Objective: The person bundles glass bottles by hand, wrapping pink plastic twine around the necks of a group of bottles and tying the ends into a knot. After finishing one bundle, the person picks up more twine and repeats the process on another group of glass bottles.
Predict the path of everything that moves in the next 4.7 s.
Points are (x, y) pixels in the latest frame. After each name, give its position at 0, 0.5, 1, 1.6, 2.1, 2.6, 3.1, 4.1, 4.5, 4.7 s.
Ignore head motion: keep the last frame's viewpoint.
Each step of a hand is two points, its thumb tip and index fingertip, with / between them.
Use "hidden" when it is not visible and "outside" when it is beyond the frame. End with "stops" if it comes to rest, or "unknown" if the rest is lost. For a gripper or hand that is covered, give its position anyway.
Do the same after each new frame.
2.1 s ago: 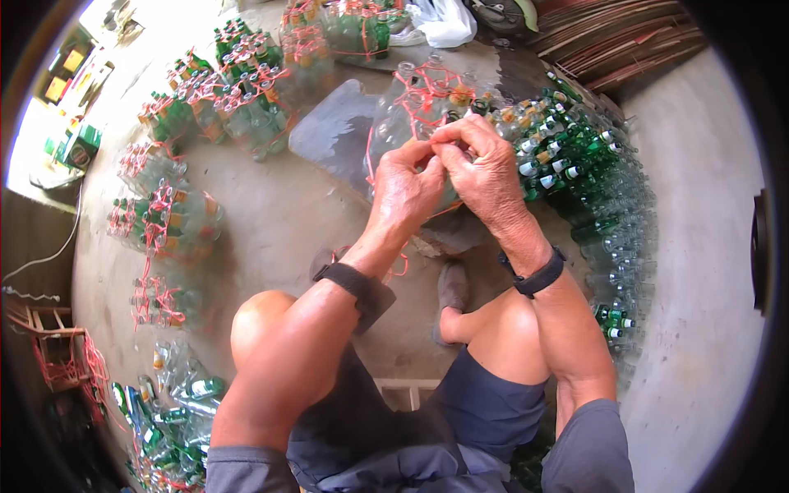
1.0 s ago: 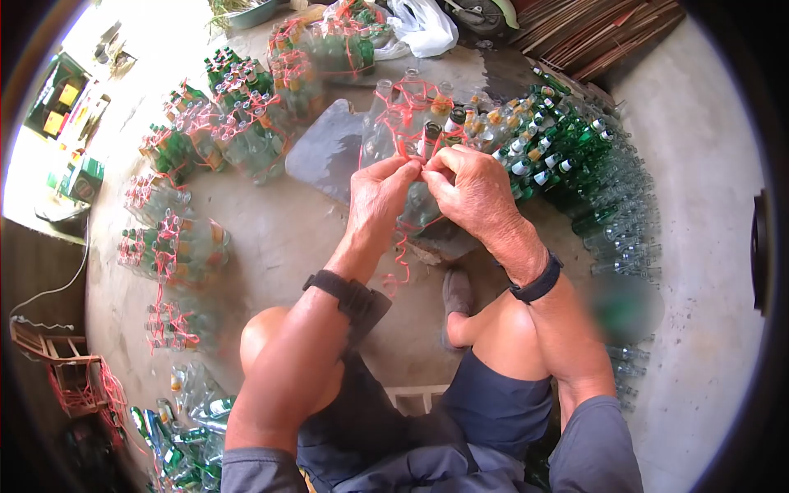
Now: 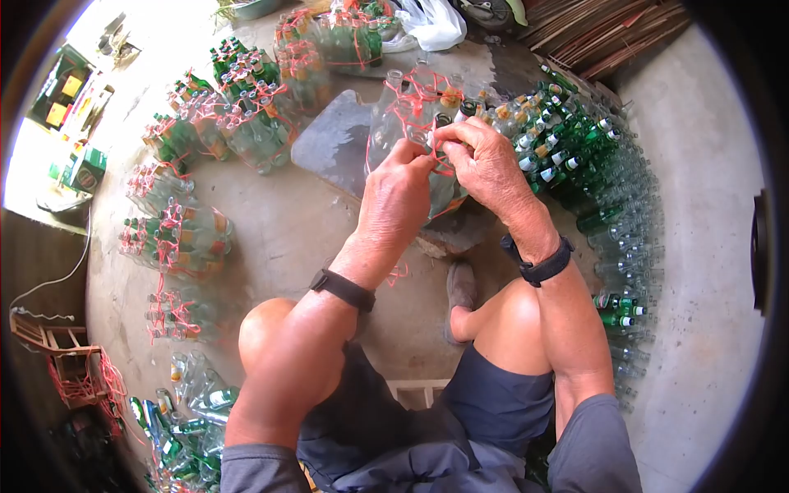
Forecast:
left hand: (422, 170)/(434, 162) (423, 181)/(431, 169) (413, 179)/(429, 166) (428, 170)/(437, 160) (430, 172)/(438, 162) (432, 171)/(432, 164) (433, 155)/(425, 159) (430, 163)/(424, 164) stops
right hand: (452, 141)/(444, 135) (441, 149)/(435, 142) (436, 151)/(436, 148) (442, 129)/(448, 132) (444, 124)/(454, 121) (450, 123)/(459, 122) (458, 144)/(464, 147) (436, 148)/(440, 149) (445, 151)/(433, 139) (440, 153)/(437, 145)

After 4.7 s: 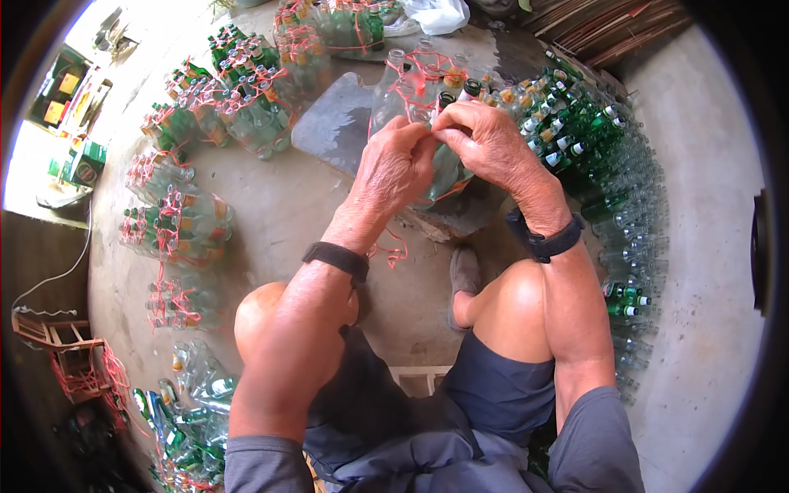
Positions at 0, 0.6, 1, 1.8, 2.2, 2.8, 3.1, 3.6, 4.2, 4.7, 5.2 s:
left hand: (428, 140)/(427, 139) (425, 135)/(427, 144) (425, 136)/(421, 152) (431, 131)/(427, 136) (433, 127)/(425, 134) (428, 129)/(423, 124) (429, 131)/(422, 130) (427, 132)/(434, 125) stops
right hand: (444, 132)/(441, 124) (440, 132)/(439, 127) (439, 132)/(446, 130) (438, 139)/(431, 130) (440, 137)/(434, 131) (437, 134)/(434, 129) (437, 133)/(433, 129) (444, 122)/(444, 121) (443, 114)/(429, 111) (445, 119)/(434, 117) (443, 118)/(442, 115)

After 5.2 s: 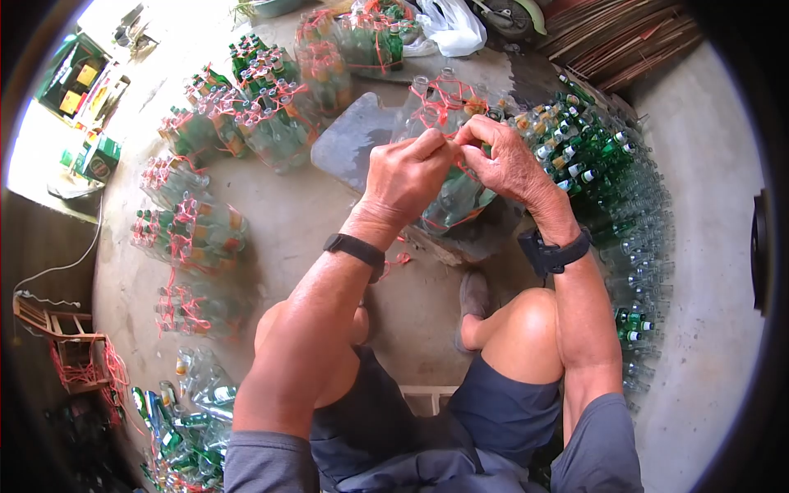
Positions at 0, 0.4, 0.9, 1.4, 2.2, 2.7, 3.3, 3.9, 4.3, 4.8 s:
pink plastic twine: (452, 142) (451, 140) (457, 141) (457, 145) (457, 147) (458, 151) (454, 161) (449, 160) (445, 161) (440, 175)
left hand: (445, 160)/(456, 153) (445, 158)/(453, 153) (446, 158)/(456, 151) (446, 154)/(447, 147) (451, 157)/(455, 149) (448, 156)/(448, 156) (439, 167)/(434, 172) (438, 168)/(433, 170) (435, 169)/(425, 174) (422, 186)/(416, 193)
right hand: (465, 149)/(464, 146) (462, 154)/(455, 149) (466, 152)/(463, 148) (476, 145)/(466, 134) (468, 154)/(464, 148) (472, 147)/(467, 150) (476, 150)/(472, 149) (462, 151)/(469, 151) (462, 146)/(468, 146) (473, 171)/(478, 159)

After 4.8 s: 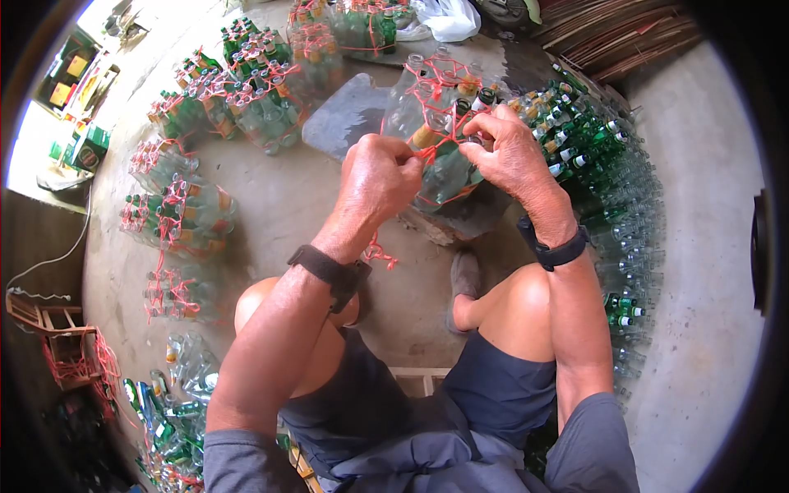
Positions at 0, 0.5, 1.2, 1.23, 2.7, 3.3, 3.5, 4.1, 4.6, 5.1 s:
pink plastic twine: (434, 148) (426, 147) (432, 149) (431, 150) (442, 145) (451, 150) (449, 153) (436, 155) (420, 149) (419, 149)
left hand: (416, 157)/(410, 166) (403, 158)/(399, 159) (425, 166)/(417, 173) (426, 168)/(419, 176) (427, 158)/(425, 159) (437, 158)/(430, 164) (433, 165)/(427, 172) (418, 173)/(415, 177) (396, 164)/(396, 167) (400, 161)/(401, 163)
right hand: (467, 145)/(472, 134) (467, 143)/(469, 132) (427, 146)/(437, 176) (425, 147)/(434, 176) (483, 113)/(480, 109) (482, 105)/(475, 98) (480, 103)/(467, 96) (477, 114)/(472, 105) (467, 148)/(470, 136) (465, 144)/(471, 132)

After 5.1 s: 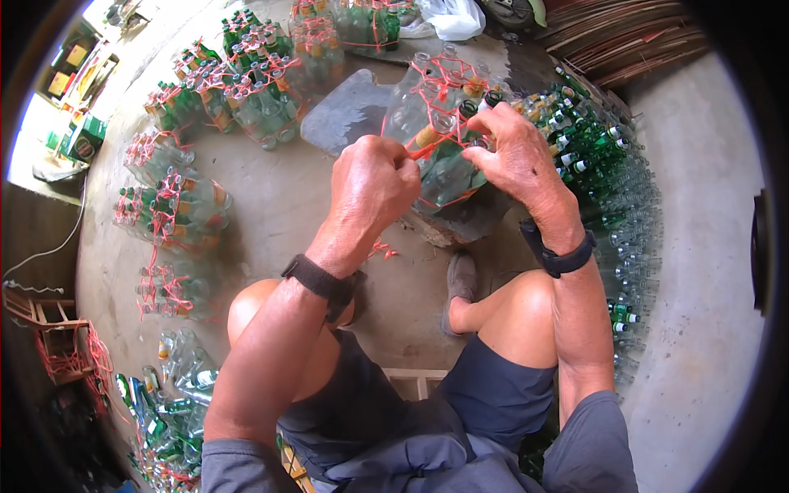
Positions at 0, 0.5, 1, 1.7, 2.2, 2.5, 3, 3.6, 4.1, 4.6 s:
pink plastic twine: (424, 150) (429, 151) (458, 131) (470, 128) (468, 119) stops
left hand: (404, 162)/(404, 164) (428, 164)/(422, 177) (449, 143)/(450, 138) (455, 136)/(453, 135) (453, 133)/(452, 132) (452, 132)/(454, 136) (453, 132)/(450, 138) (448, 132)/(448, 138) stops
right hand: (472, 147)/(478, 135) (431, 147)/(436, 174) (457, 140)/(462, 162) (484, 126)/(484, 148) (485, 118)/(480, 127) (482, 117)/(480, 119) (479, 120)/(481, 118) (472, 123)/(476, 122) (466, 129)/(467, 127) (468, 124)/(467, 119)

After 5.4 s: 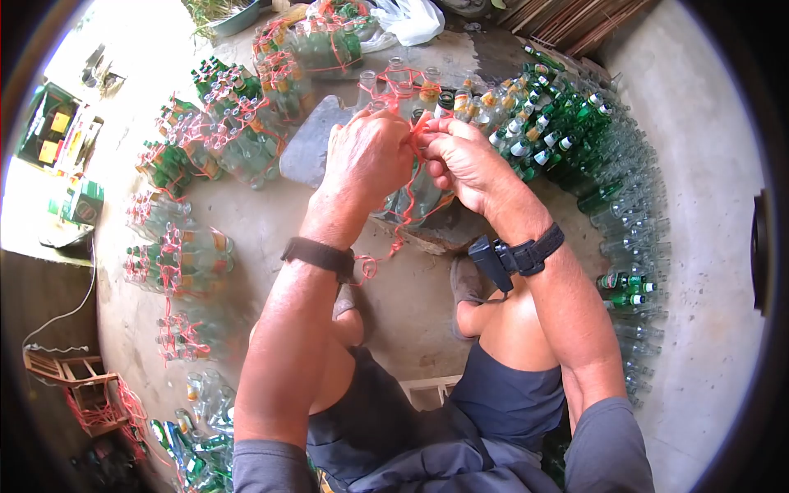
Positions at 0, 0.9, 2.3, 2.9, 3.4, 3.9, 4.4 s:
right hand: (418, 143)/(418, 131) (423, 143)/(425, 130) (421, 135)/(413, 130) (416, 137)/(418, 130) (421, 135)/(422, 129) (433, 133)/(433, 132) (416, 169)/(412, 168)

